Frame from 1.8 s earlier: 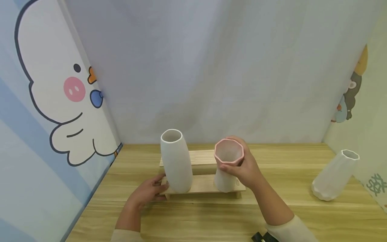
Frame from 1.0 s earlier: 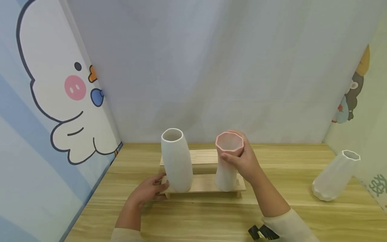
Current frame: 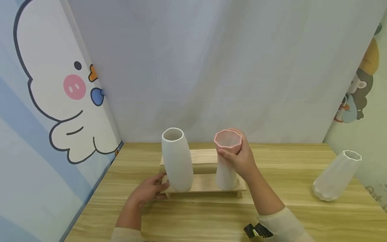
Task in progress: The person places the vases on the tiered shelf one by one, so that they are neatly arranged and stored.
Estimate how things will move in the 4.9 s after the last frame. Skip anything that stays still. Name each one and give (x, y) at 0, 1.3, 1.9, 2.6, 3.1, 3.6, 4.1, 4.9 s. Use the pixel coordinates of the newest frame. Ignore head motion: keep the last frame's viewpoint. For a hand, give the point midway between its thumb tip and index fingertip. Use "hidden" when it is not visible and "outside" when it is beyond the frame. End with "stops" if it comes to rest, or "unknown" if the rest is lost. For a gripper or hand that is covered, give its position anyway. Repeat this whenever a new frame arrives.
right hand: (219, 139) (218, 140) (223, 138) (233, 145) (243, 146) (255, 142) (262, 142) (294, 140)

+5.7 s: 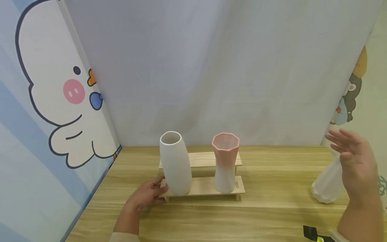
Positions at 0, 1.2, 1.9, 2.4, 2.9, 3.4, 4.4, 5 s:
right hand: (329, 138) (347, 144) (334, 147) (330, 148) (324, 149) (323, 152) stops

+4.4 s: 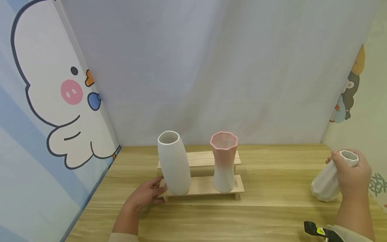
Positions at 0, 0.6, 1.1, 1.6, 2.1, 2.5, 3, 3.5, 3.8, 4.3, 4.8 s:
white ribbed tapered vase: (332, 177) (332, 177) (331, 177) (330, 177) (330, 176) (329, 174) (322, 172) (314, 170) (311, 170) (306, 169) (303, 169)
right hand: (324, 151) (324, 150) (323, 150) (322, 151) (323, 149) (322, 148) (314, 145) (306, 145) (302, 145) (296, 145) (293, 145)

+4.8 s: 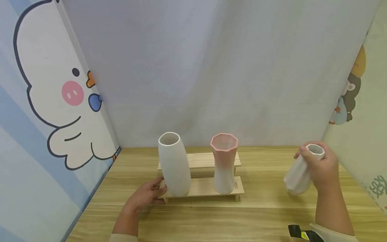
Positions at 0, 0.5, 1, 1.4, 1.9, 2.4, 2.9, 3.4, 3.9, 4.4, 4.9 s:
white ribbed tapered vase: (303, 170) (299, 169) (296, 169) (291, 169) (286, 170) (282, 170) (276, 171) (272, 172) (268, 173) (266, 174) (265, 173)
right hand: (293, 147) (289, 147) (286, 147) (281, 147) (276, 148) (271, 149) (266, 150) (261, 152) (257, 153) stops

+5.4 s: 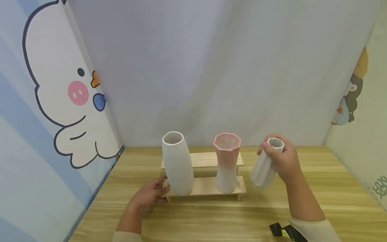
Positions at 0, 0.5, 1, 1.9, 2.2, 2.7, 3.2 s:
white ribbed tapered vase: (267, 163) (264, 150) (259, 142) (247, 127) (241, 124) (232, 122) (227, 125)
right hand: (256, 143) (255, 128) (250, 120) (237, 104) (231, 102) (222, 103) (216, 108)

